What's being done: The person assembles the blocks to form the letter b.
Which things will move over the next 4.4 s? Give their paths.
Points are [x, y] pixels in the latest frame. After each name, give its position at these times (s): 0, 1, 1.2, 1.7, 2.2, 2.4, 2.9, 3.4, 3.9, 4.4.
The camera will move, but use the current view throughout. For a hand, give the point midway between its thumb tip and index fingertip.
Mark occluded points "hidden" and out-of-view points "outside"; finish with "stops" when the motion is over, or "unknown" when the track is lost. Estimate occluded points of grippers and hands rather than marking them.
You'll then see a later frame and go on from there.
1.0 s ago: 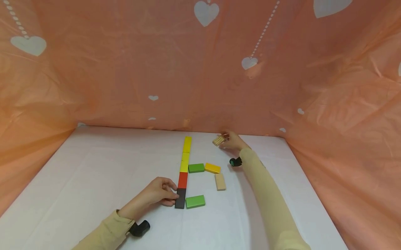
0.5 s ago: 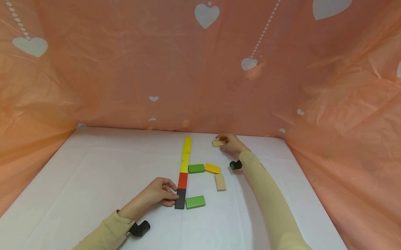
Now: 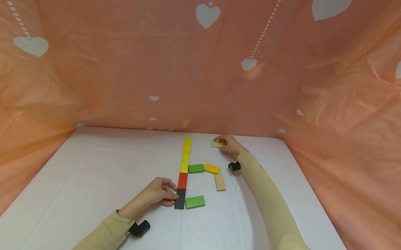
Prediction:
striped natural wood block: [217, 144] [221, 152] [219, 159] [217, 179] [215, 194] [214, 196] stops
right hand: [215, 145] [216, 154] [216, 160] [212, 181] [212, 195] [212, 196] [210, 197] [210, 197] [218, 184] [220, 184]

